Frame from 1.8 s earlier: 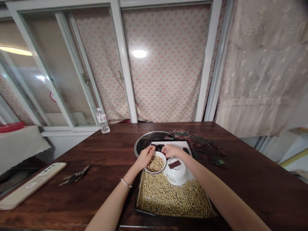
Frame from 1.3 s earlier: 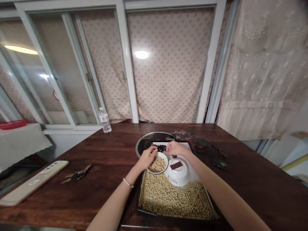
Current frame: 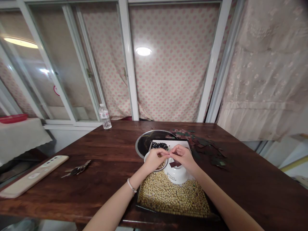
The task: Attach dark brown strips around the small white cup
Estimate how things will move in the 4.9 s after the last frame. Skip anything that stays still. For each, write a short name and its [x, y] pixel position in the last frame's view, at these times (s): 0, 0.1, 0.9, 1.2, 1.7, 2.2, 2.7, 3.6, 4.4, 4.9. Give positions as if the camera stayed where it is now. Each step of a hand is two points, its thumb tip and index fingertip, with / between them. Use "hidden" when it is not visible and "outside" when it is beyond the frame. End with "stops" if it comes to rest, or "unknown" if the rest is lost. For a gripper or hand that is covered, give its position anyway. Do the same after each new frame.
left hand: [170, 156]/[170, 157] [170, 156]/[170, 158] [163, 138]/[163, 136] [163, 138]/[165, 137] [176, 175]/[174, 146] [176, 171]/[175, 146] [175, 172]/[174, 146] unknown
right hand: [170, 155]/[173, 154] [169, 155]/[173, 154] [173, 154]/[174, 153] [175, 154]/[172, 152] [177, 152]/[173, 148] [177, 155]/[175, 149] [177, 155]/[175, 148] [176, 132]/[171, 118] [179, 194]/[175, 199] [180, 161]/[177, 162]

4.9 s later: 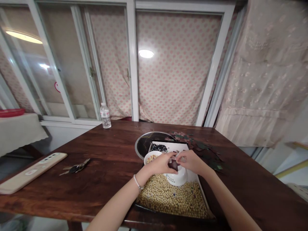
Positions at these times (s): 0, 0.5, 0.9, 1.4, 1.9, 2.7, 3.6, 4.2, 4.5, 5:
left hand: [178, 176]/[181, 157] [177, 175]/[179, 154] [177, 175]/[177, 155] [177, 176]/[177, 155] [177, 175]/[176, 154] stops

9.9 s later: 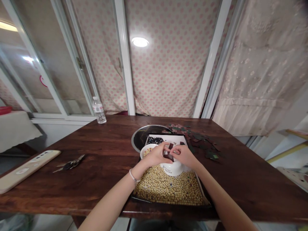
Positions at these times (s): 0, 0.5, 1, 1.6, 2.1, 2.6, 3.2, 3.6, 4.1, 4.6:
left hand: [173, 165]/[171, 146] [173, 165]/[171, 146] [173, 165]/[171, 146] [173, 165]/[172, 146] [173, 165]/[172, 146] [172, 166]/[174, 150] [173, 165]/[174, 154] [172, 166]/[173, 147] stops
right hand: [172, 155]/[171, 157] [171, 155]/[171, 157] [172, 154]/[171, 157] [176, 157]/[176, 159] [176, 159]/[174, 160] [167, 141]/[165, 142] [179, 158]/[174, 160] [180, 185]/[177, 189] [175, 156]/[171, 156] [174, 155]/[170, 156]

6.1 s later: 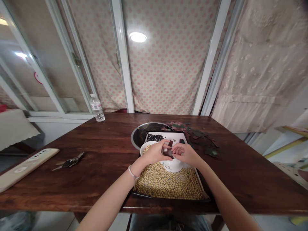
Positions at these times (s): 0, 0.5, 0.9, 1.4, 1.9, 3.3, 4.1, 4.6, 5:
right hand: [175, 156]/[172, 153] [174, 155]/[171, 154] [172, 152]/[170, 152] [173, 152]/[172, 153] [175, 153]/[174, 153] [173, 152]/[170, 148] [172, 153]/[172, 149] [172, 153]/[174, 152] [169, 149]/[171, 150]

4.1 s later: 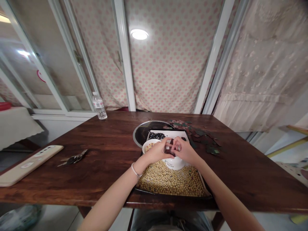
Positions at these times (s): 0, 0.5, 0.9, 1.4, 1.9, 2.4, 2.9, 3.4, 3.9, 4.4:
right hand: [174, 151]/[174, 147] [174, 151]/[176, 149] [171, 147]/[173, 148] [179, 148]/[179, 148] [176, 150]/[177, 147] [175, 150]/[179, 150] stops

